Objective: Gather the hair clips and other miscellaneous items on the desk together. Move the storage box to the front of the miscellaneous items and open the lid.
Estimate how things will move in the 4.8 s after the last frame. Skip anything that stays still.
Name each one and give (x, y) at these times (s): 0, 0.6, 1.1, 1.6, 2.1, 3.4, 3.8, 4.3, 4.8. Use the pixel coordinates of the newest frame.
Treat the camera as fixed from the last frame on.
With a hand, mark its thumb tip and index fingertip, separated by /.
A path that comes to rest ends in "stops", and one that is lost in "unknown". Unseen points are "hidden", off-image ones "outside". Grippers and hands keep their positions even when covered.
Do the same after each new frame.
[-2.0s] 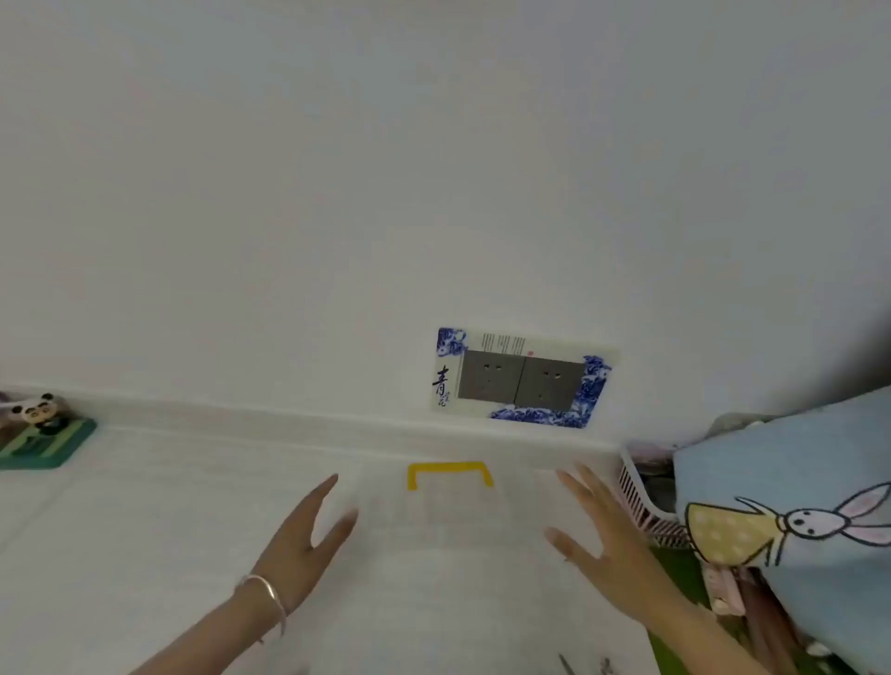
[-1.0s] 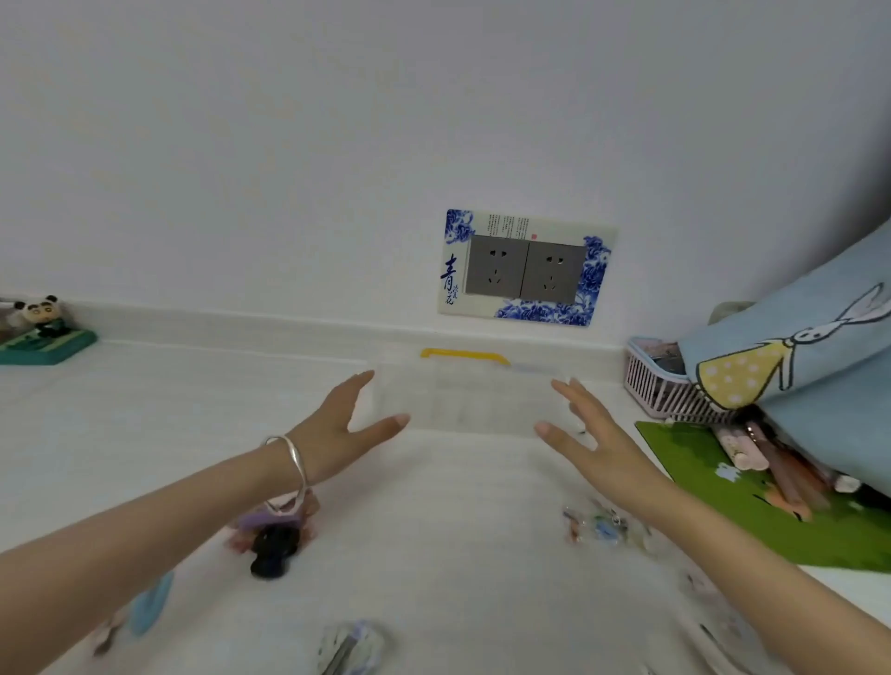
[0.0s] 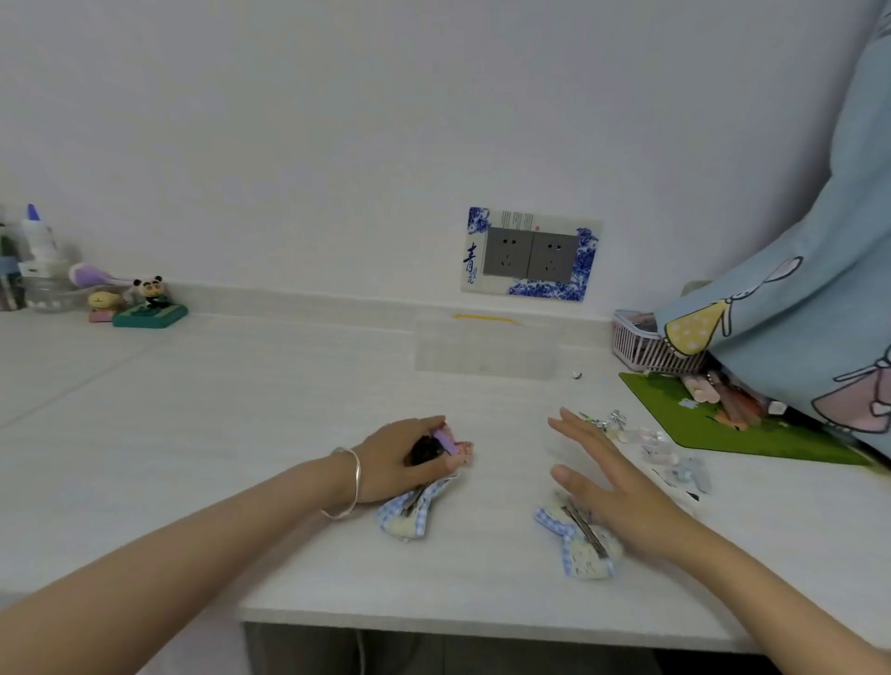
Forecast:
clear storage box with yellow handle: (486, 347) (486, 347) (486, 347) (486, 347) (486, 347) (486, 347) (488, 350) (495, 384) (491, 393)
blue gingham lace bow clip: (415, 507) (471, 481) (500, 473) (501, 470) (470, 489) stops
blue gingham lace bow clip: (582, 539) (502, 496) (536, 489) (535, 489) (513, 515) stops
black claw clip: (423, 450) (487, 447) (497, 439) (507, 432) (496, 429) (476, 436) stops
purple and orange bow clip: (448, 443) (498, 442) (519, 442) (517, 428) (512, 429) (491, 439) stops
white plush hair clip: (677, 484) (677, 484) (649, 485) (598, 484) (587, 512) stops
white plush hair clip: hidden (655, 507) (640, 506) (588, 497) (581, 509) stops
tiny black and white clip: (576, 376) (576, 376) (576, 376) (576, 376) (580, 371) hidden hidden (512, 431) (512, 431)
left hand: (461, 455)/(449, 456) (519, 535)/(501, 422) (544, 518)/(520, 415) (548, 489)/(524, 400) (529, 422)/(508, 395) (472, 343)/(414, 320) (461, 329)/(416, 321) (460, 352)/(407, 331) (448, 323)/(417, 322)
right hand: (552, 465)/(543, 416) (495, 459)/(495, 419) (627, 436)/(608, 428) (584, 403)/(565, 393) (584, 353)/(576, 361) (528, 350)/(555, 327) (527, 333)/(555, 319) (572, 371)/(581, 348) (550, 336)/(568, 329)

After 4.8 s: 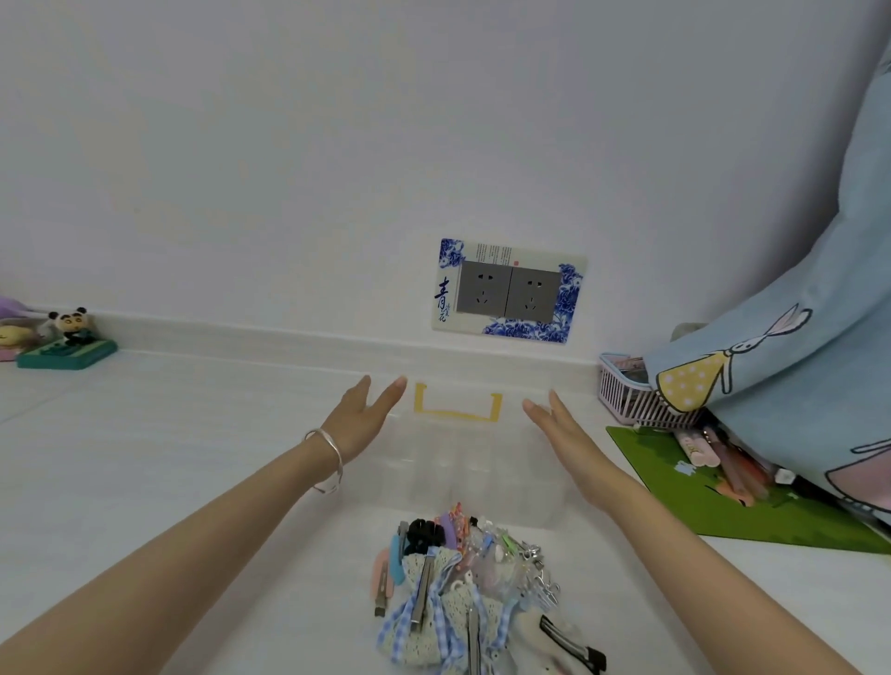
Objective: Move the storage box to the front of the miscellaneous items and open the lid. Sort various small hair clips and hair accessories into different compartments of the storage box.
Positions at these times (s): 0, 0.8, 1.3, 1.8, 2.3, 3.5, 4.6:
clear storage box with yellow handle: (457, 459) (467, 477) stops
white plush hair clip: (568, 643) (568, 643) (562, 599) (548, 450) (549, 504) (549, 504) hidden
white plush hair clip: (546, 660) (546, 660) (546, 660) (546, 660) (546, 660) (549, 469) (549, 473)
translucent pink hair clip: (483, 569) (483, 569) (483, 569) (483, 569) (483, 569) (483, 569) (464, 558)
left hand: (404, 378)/(373, 371) (444, 467)/(448, 435) (444, 467)/(450, 450) (448, 468)/(449, 455) (463, 487)/(470, 452) (462, 480)/(477, 464) (453, 477)/(466, 467)
right hand: (526, 396)/(548, 382) (546, 610)/(545, 580) (547, 593)/(552, 560) (557, 457)/(551, 444) (570, 670)/(563, 639) (552, 451)/(537, 452) (473, 542)/(478, 542)

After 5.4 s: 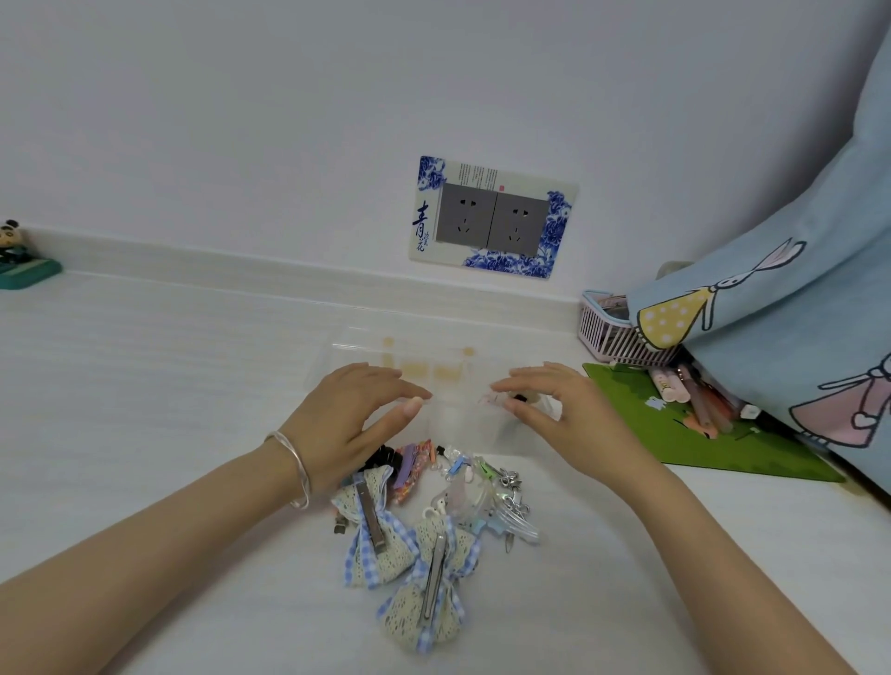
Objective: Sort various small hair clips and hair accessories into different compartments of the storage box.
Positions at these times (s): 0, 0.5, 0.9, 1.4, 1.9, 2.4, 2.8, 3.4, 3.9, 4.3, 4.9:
translucent pink hair clip: (466, 497) (462, 496) (469, 425) (490, 402) hidden hidden hidden hidden hidden hidden hidden
translucent blue hair clip: (514, 522) (514, 522) (514, 522) (514, 522) (505, 513) (494, 510) (512, 419) (484, 393) stops
translucent blue hair clip: (480, 523) (480, 523) (480, 523) (480, 523) (480, 523) (480, 523) (480, 523) (480, 523) (473, 503) (481, 532) (493, 370)
left hand: (417, 400)/(436, 394) (417, 400)/(436, 394) (418, 401)/(436, 394) (417, 401)/(437, 394) (419, 399)/(436, 394) (419, 399)/(437, 395) (421, 400)/(437, 395) (447, 422)/(460, 401) (499, 527)/(499, 481) (473, 527)/(489, 500) (483, 361)/(488, 342)
right hand: (502, 401)/(487, 388) (450, 497)/(433, 469) (458, 435)/(445, 400) (498, 380)/(484, 375) (491, 535)/(470, 489) (494, 528)/(491, 494) (515, 414)/(511, 390) (524, 373)/(519, 380) (534, 377)/(527, 383) (525, 389)/(518, 393) (553, 365)/(547, 356)

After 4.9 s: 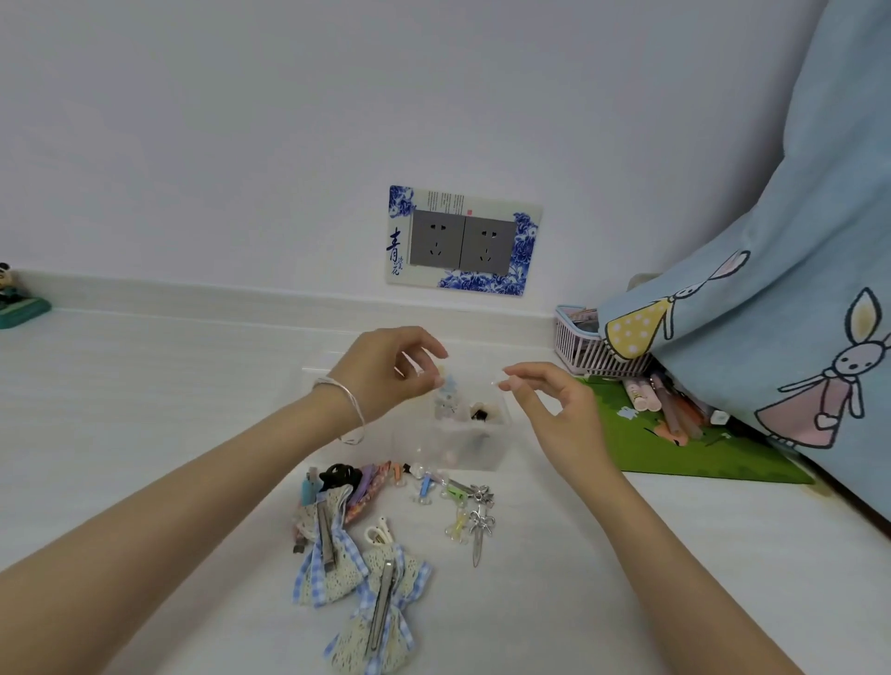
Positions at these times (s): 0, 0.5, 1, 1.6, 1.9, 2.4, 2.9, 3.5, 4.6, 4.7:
translucent blue hair clip: (444, 385) (451, 381) (461, 369) (458, 372) (454, 406) (446, 410) stops
silver ornament hair clip: (479, 533) (479, 533) (479, 533) (479, 533) (479, 533) (479, 533) (479, 533) (479, 533) (433, 526) (431, 527)
silver ornament hair clip: (476, 494) (476, 494) (476, 494) (476, 494) (476, 494) (476, 494) (495, 501) (498, 495) hidden hidden
left hand: (441, 378)/(445, 360) (442, 364)/(441, 338) (448, 343)/(445, 334) (446, 347)/(448, 347) (459, 386)/(462, 381) (445, 401)/(449, 385) (423, 449)/(429, 438) (406, 435)/(415, 428) (397, 433)/(409, 428) (398, 435)/(411, 429)
right hand: (509, 379)/(503, 371) (496, 384)/(493, 374) (466, 384)/(472, 365) (499, 374)/(487, 370) (488, 384)/(477, 423) (488, 383)/(473, 405) (479, 531)/(479, 507) (472, 524)/(472, 508) (424, 529)/(437, 511) (427, 532)/(440, 516)

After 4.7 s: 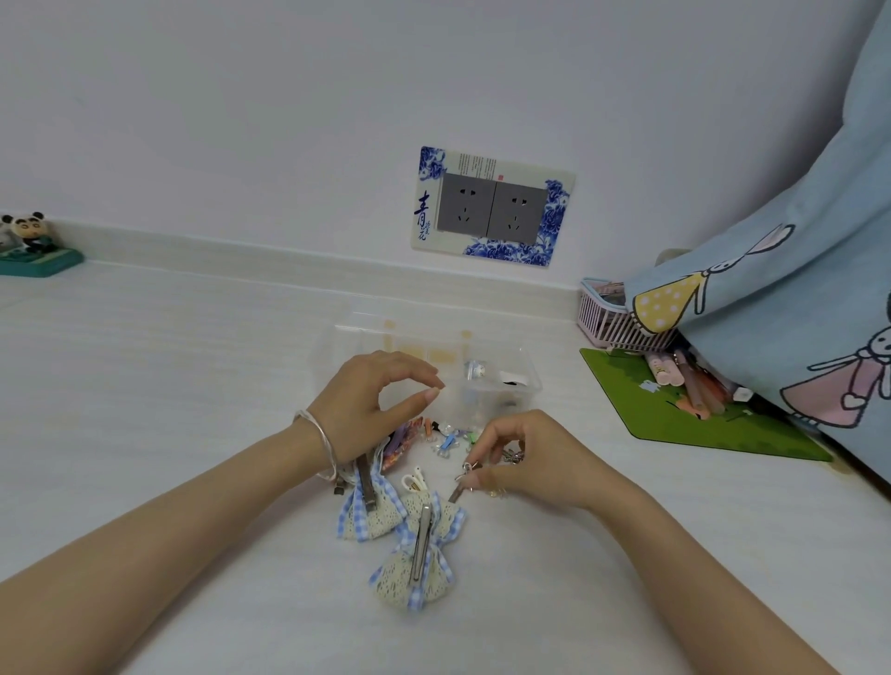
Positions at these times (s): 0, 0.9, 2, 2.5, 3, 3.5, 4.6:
silver ornament hair clip: (464, 479) (510, 376) (510, 376) hidden hidden hidden hidden
silver ornament hair clip: hidden (511, 457) (548, 349) (506, 370) stops
left hand: (435, 390)/(444, 387) (436, 382)/(443, 388) (438, 382)/(446, 388) (436, 383)/(445, 386) (431, 399)/(443, 389) (406, 378)/(419, 365) (387, 377)/(404, 369)
right hand: (459, 483)/(471, 470) (532, 432)/(532, 429) (530, 346)/(530, 354) (529, 356)/(504, 371) (506, 389)/(491, 396) (479, 489)/(488, 476) (473, 441)/(455, 429)

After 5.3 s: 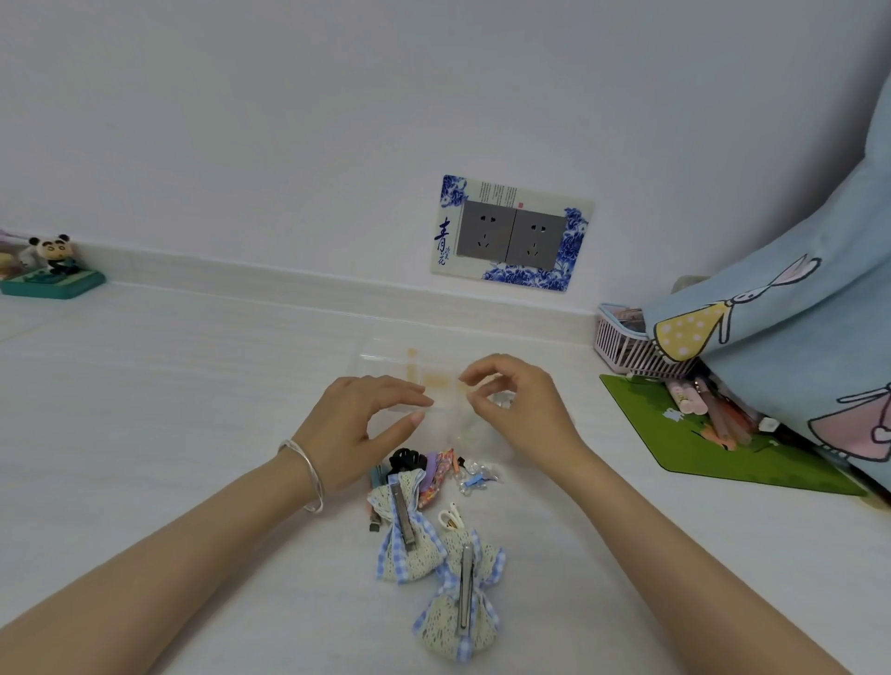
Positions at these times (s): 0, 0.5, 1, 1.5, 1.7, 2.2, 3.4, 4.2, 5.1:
small blue hair clip: (475, 480) (474, 481) (476, 385) hidden hidden hidden hidden hidden hidden
small lilac hair clip: hidden hidden (496, 485) (491, 485) (494, 478) (494, 485) (471, 424) hidden hidden
tiny black and white clip: (462, 462) (462, 462) (462, 462) (462, 462) (462, 462) (458, 480) (474, 421) hidden hidden
right hand: (472, 394)/(462, 382) (466, 486)/(450, 468) (473, 391)/(469, 383) (475, 468)/(457, 451) (473, 482)/(458, 456) (444, 487)/(438, 465) (478, 430)/(472, 418) (439, 479)/(422, 443) (451, 482)/(444, 463)

